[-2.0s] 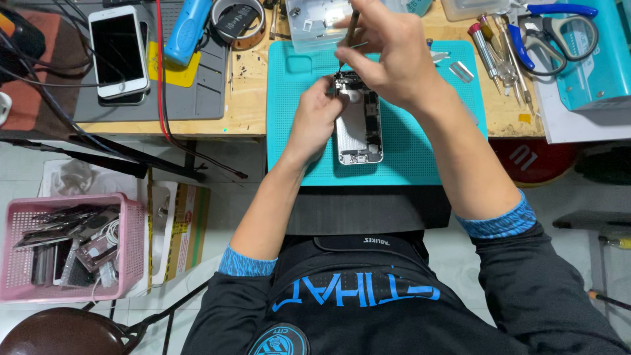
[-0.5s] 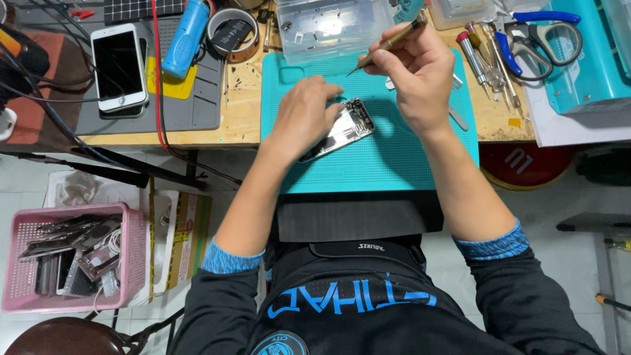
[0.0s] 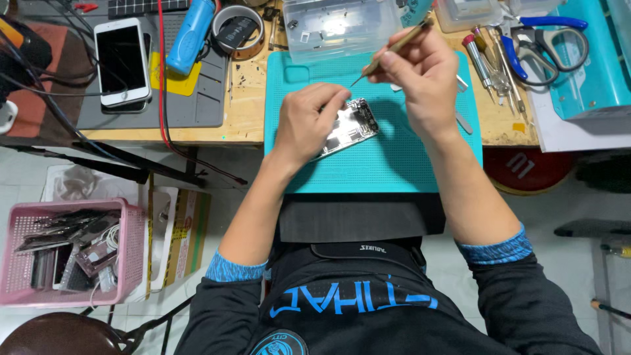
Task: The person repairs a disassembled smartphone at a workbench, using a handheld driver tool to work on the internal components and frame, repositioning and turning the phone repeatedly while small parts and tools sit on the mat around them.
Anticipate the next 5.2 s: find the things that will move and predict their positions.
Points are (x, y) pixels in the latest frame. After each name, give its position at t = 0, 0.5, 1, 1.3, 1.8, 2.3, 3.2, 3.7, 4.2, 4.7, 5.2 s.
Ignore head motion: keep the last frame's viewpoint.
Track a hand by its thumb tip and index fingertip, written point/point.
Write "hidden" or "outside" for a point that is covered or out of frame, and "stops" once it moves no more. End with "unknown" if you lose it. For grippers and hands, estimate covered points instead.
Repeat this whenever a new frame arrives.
opened smartphone chassis: (337, 130) (337, 130) (337, 130) (337, 130) (337, 130) (337, 130) (342, 107) (343, 125) (359, 137) (360, 136) (356, 133)
brass precision screwdriver: (392, 51) (315, 7) (296, 16) (341, 14) (404, 48) (412, 53) (429, 57) (419, 47) (415, 53) (415, 58) (375, 82)
left hand: (343, 94)/(346, 94) (294, 80)/(274, 55) (296, 82)/(270, 50) (306, 77)/(293, 57) (349, 89)/(343, 85) (351, 92)/(346, 87) (357, 124)/(339, 77) (348, 99)/(350, 90) (365, 109)/(366, 98) (367, 110)/(367, 99) (361, 105)/(358, 91)
right hand: (388, 56)/(393, 42) outside outside (349, 9)/outside (401, 54)/(406, 39) (407, 61)/(415, 42) (425, 58)/(445, 36) (414, 49)/(458, 1) (407, 58)/(451, 7) (405, 64)/(450, 11) (369, 86)/(402, 39)

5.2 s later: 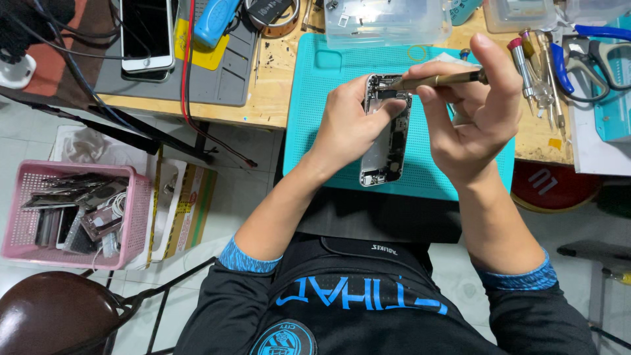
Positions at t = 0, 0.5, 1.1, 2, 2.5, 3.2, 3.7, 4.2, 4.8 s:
opened smartphone chassis: (386, 130) (387, 131) (387, 134) (386, 135) (383, 128) (363, 109) (368, 104) (369, 105) (374, 111)
brass precision screwdriver: (434, 81) (427, 85) (418, 80) (420, 75) (482, 44) (407, 2) outside outside (453, 56)
left hand: (403, 103)/(400, 87) (403, 106)/(399, 89) (398, 107)/(396, 92) (403, 111)/(397, 99) (396, 101)/(399, 92) (351, 130)/(328, 62) (355, 120)/(347, 95) (364, 125)/(352, 101) (387, 101)/(382, 84)
right hand: (422, 84)/(481, 37) (414, 89)/(465, 50) (409, 87)/(438, 42) (409, 80)/(437, 28) (467, 45)/(491, 30) outside unknown

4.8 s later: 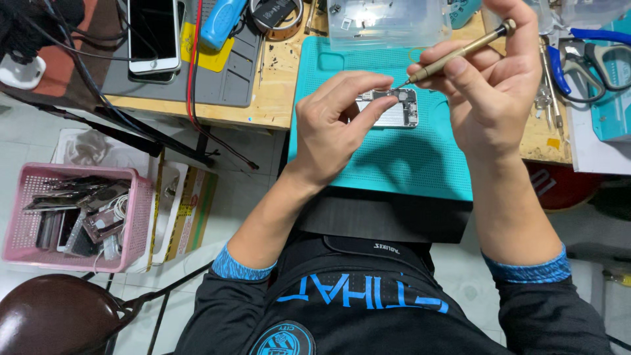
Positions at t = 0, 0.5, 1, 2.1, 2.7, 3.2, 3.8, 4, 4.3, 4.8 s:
opened smartphone chassis: (378, 108) (378, 108) (378, 108) (378, 108) (378, 108) (375, 107) (380, 105) (394, 101) (400, 101) (393, 99)
brass precision screwdriver: (456, 55) (461, 68) (463, 77) (460, 83) (457, 82) (474, 66) (463, 70) (452, 73) (433, 77) (415, 76)
left hand: (392, 98)/(388, 82) (389, 102)/(381, 97) (388, 104)/(380, 99) (387, 103)/(380, 100) (389, 106)/(376, 94) (350, 138)/(337, 71) (349, 127)/(356, 61) (363, 121)/(370, 63) (374, 125)/(373, 69) (374, 122)/(370, 69)
right hand: (453, 57)/(489, 1) (454, 72)/(499, 13) (455, 81)/(505, 23) (448, 88)/(502, 31) (445, 86)/(498, 31) (467, 66)/(518, 25) (456, 70)/(500, 27) (447, 74)/(489, 30) (426, 78)/(463, 34) (412, 78)/(444, 38)

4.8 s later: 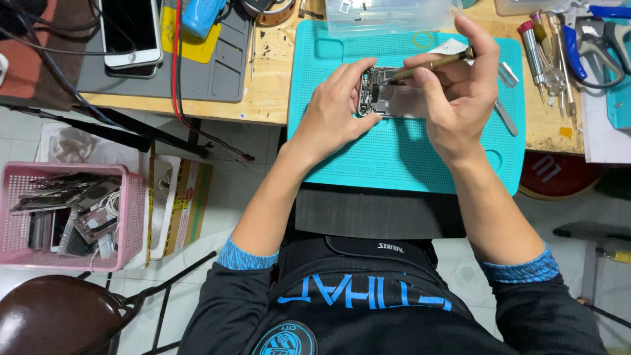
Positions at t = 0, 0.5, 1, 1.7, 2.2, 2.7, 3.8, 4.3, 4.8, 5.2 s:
opened smartphone chassis: (400, 93) (399, 91) (396, 92) (384, 106) (392, 112) stops
brass precision screwdriver: (426, 68) (419, 67) (412, 67) (480, 40) (442, 74) (430, 82) hidden hidden hidden hidden
left hand: (378, 118)/(374, 60) (379, 118)/(373, 60) (376, 119)/(373, 60) (354, 135)/(340, 89) unknown
right hand: (422, 71)/(460, 25) (413, 73)/(448, 33) (405, 74)/(438, 35) (481, 38)/(505, 1) (439, 79)/(458, 47) (435, 84)/(438, 72) (417, 84)/(418, 74) (420, 88)/(423, 79) (431, 79)/(423, 73) (409, 90)/(411, 79)

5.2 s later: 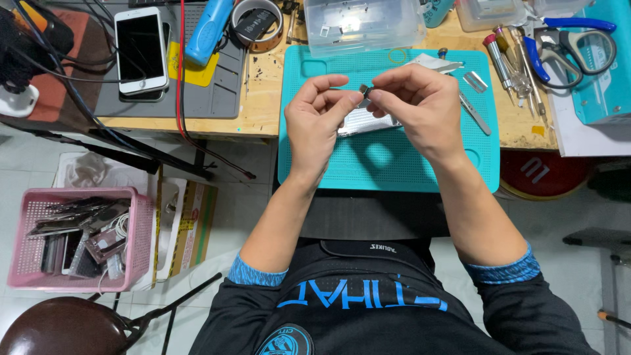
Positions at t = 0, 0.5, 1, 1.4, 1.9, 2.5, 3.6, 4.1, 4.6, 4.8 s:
opened smartphone chassis: (364, 118) (356, 116) (349, 119) (358, 112) (359, 113) (359, 112) (363, 111) (363, 111) (360, 114) (361, 115)
small phone module with flex cable: (365, 92) (343, 99) (326, 103) (323, 103) (321, 106) (322, 104) (322, 103) (323, 104) hidden hidden
left hand: (356, 96)/(347, 81) (326, 126)/(308, 94) (331, 134)/(313, 102) (327, 127)/(323, 105) (320, 111)/(326, 105) (320, 108)/(328, 105) (319, 107)/(327, 104) (320, 105)/(327, 105) stops
right hand: (375, 94)/(376, 84) (348, 94)/(346, 89) (329, 105)/(335, 99) (329, 106)/(336, 102) (328, 106)/(334, 104) (329, 109)/(332, 104) (327, 123)/(326, 118) (332, 123)/(323, 109) (343, 100)/(339, 86) (342, 100)/(339, 91)

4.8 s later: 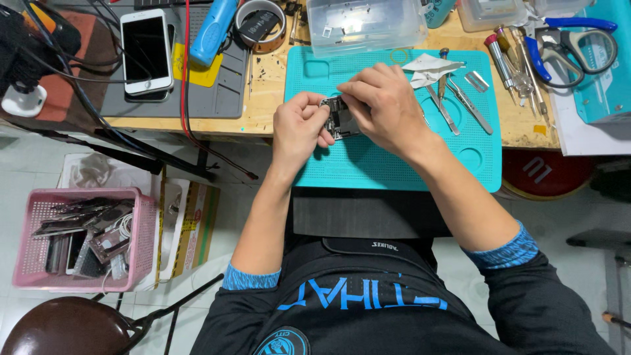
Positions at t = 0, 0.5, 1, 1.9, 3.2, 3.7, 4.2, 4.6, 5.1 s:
opened smartphone chassis: (363, 114) (363, 115) (364, 115) (362, 115) (359, 107) (351, 98) (358, 99) (361, 105) (359, 105)
left hand: (327, 105)/(330, 105) (328, 105)/(331, 105) (324, 105)/(331, 104) (331, 108)/(332, 105) (323, 97)/(324, 94) (312, 90)/(316, 85) (318, 91)/(322, 82) (330, 96)/(332, 87) (331, 99)/(333, 95)
right hand: (345, 98)/(342, 90) (349, 98)/(346, 92) (347, 99)/(348, 92) (337, 105)/(337, 94) (358, 31)/(356, 27) unknown

